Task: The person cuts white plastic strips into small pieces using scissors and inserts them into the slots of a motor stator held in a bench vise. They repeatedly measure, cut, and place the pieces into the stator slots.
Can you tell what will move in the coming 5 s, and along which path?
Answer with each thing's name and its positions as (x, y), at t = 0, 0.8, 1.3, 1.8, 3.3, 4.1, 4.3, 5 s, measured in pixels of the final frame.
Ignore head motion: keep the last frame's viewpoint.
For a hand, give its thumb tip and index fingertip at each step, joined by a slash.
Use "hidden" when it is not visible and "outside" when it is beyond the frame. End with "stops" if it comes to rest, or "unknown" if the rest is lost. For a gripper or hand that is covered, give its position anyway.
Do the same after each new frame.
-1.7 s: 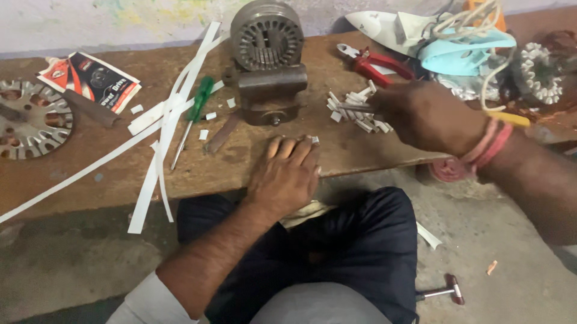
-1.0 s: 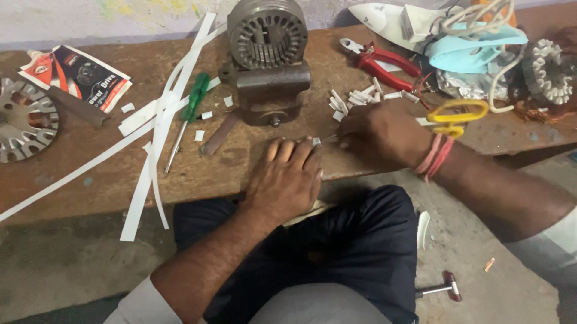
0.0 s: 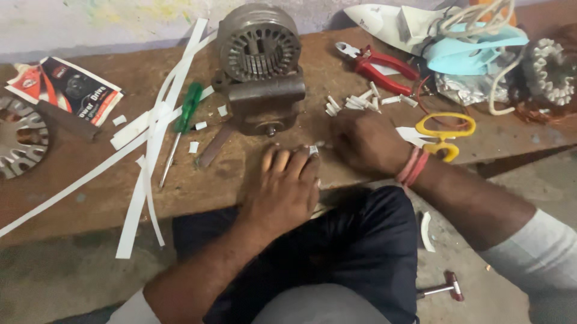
yellow-handled scissors: (422, 136) (428, 163) (421, 163) (423, 165) (419, 160) (409, 148) (410, 142) (420, 154)
left hand: (317, 184)/(315, 156) (314, 184)/(307, 132) (315, 185)/(313, 129) (315, 183)/(312, 134) (314, 193)/(300, 159) (314, 191)/(301, 162) (315, 190)/(301, 160) (318, 196)/(301, 162)
right hand: (334, 144)/(337, 138) (338, 170)/(329, 149) (340, 174)/(323, 147) (341, 175)/(324, 150) (324, 148)/(325, 149) (321, 147)/(319, 146) (321, 147)/(320, 146) (325, 130)/(322, 125)

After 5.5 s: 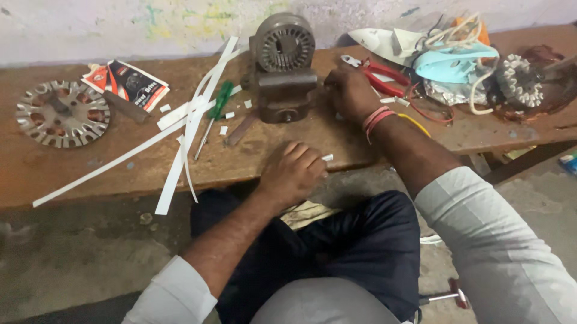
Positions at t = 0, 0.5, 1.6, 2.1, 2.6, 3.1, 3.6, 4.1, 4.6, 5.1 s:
yellow-handled scissors: (401, 117) (380, 115) stops
small white plastic piece: (327, 157) (321, 127) (320, 132) (321, 132) (317, 123) (324, 94) (318, 102) (318, 45) (317, 50) (313, 51)
round slotted motor stator: (284, 44) (284, 44) (284, 44) (284, 44) (284, 44) (294, 41) (294, 45) (297, 40) stops
left hand: (324, 177)/(320, 167) (315, 125)/(311, 120) (320, 122)/(314, 129) (317, 129)/(320, 132) (314, 119)/(304, 130) (295, 86)/(251, 36) (308, 92)/(262, 45) (254, 27)/(261, 31) (293, 34)/(312, 29) (294, 33)/(307, 33)
right hand: (327, 89)/(329, 84) (324, 126)/(321, 120) (325, 130)/(326, 121) (327, 128)/(330, 118) (316, 145)/(318, 133) (324, 105)/(331, 104) (323, 111)/(327, 108) (324, 56)/(329, 50) (320, 58)/(325, 48) (320, 59)/(322, 54)

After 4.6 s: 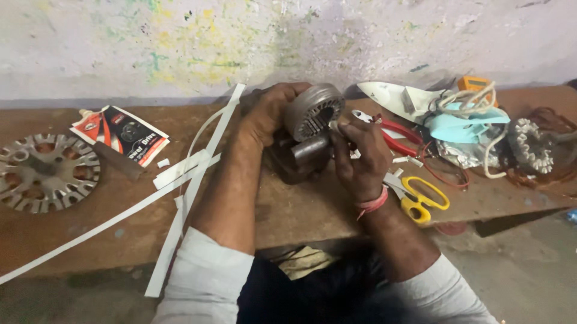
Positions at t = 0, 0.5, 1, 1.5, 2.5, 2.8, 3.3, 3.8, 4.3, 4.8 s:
left hand: (306, 103)/(326, 97) (309, 104)/(320, 101) (309, 110)/(323, 101) (311, 111)/(322, 101) (297, 113)/(320, 99) (303, 113)/(318, 104) (306, 114)/(316, 104) (308, 116)/(318, 109) (309, 104)/(316, 104) (309, 107)/(318, 106)
right hand: (335, 132)/(343, 126) (336, 134)/(339, 131) (332, 135)/(336, 131) (335, 141)/(329, 130) (335, 142)/(345, 120) (347, 144)/(334, 73) (341, 145)/(331, 87) (335, 138)/(329, 100) (338, 134)/(328, 99) (337, 134)/(324, 100)

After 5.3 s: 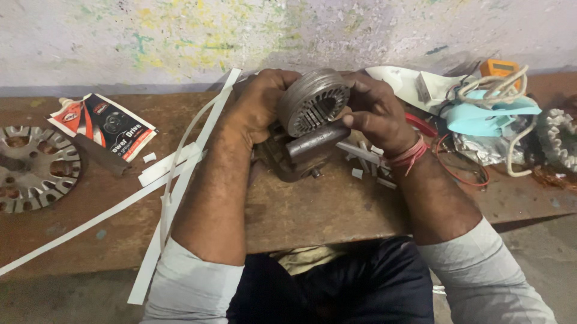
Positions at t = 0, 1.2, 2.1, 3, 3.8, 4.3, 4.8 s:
yellow-handled scissors: (379, 160) (379, 160) (379, 160) (397, 182) (444, 192) (497, 224) (412, 267)
left hand: (307, 96)/(319, 93) (303, 98)/(301, 78) (306, 96)/(300, 76) (303, 86)/(319, 81) (307, 85)/(318, 80) (306, 92)/(315, 80) (298, 98)/(313, 92)
right hand: (349, 122)/(330, 89) (335, 122)/(337, 83) (337, 121)/(344, 79) (390, 174)/(391, 161) (456, 154)/(437, 103) (416, 178)/(408, 156) (372, 189)/(366, 163)

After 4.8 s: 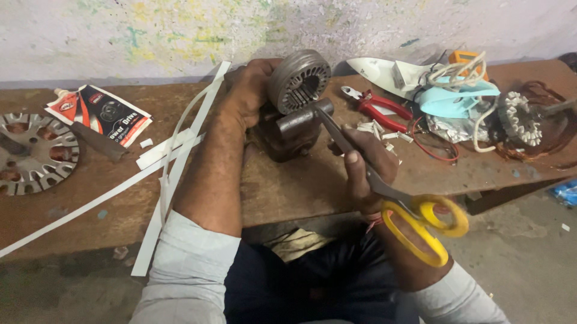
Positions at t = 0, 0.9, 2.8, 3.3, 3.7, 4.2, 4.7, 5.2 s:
yellow-handled scissors: (383, 187) (372, 179) hidden (200, 22) (237, 36) (242, 34) (253, 31) (246, 30)
left hand: (283, 84)/(296, 78) (286, 80)/(301, 82) (264, 49)/(263, 31) (232, 26)/(233, 25) (267, 52)/(264, 45) (272, 53)/(270, 48) (283, 61)/(282, 58) (282, 59)/(279, 54)
right hand: (352, 152)/(346, 132) (343, 139)/(344, 124) (190, 0)/outside unknown

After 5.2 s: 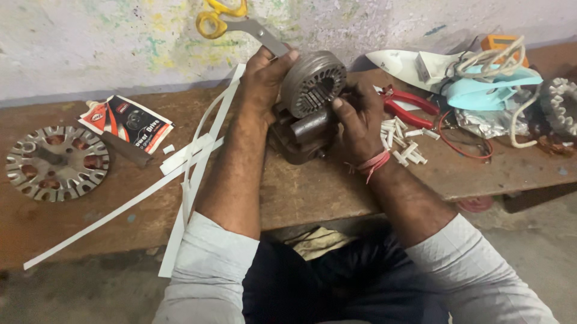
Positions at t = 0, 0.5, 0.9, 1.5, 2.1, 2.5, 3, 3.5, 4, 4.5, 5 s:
yellow-handled scissors: (255, 29) (259, 27) (256, 35) (254, 35) (378, 31) (437, 81) (425, 64) (400, 107) (397, 120) stops
left hand: (296, 55)/(294, 49) (296, 56)/(295, 50) (293, 53)/(293, 49) (291, 54)/(290, 49) (347, 107)/(351, 81) (394, 127)/(392, 121) (394, 139)/(392, 131) (392, 147)/(390, 141) (392, 148)/(391, 142) (384, 144)/(389, 122) (382, 138)/(383, 130)
right hand: (337, 102)/(334, 85) (336, 98)/(335, 86) (337, 99)/(335, 87) (338, 99)/(336, 85) (391, 74)/(370, 65) (449, 73)/(393, 74) (404, 73)/(407, 66) (398, 115)/(397, 101) (421, 156)/(406, 145) (395, 143)/(394, 126) (385, 146)/(384, 142)

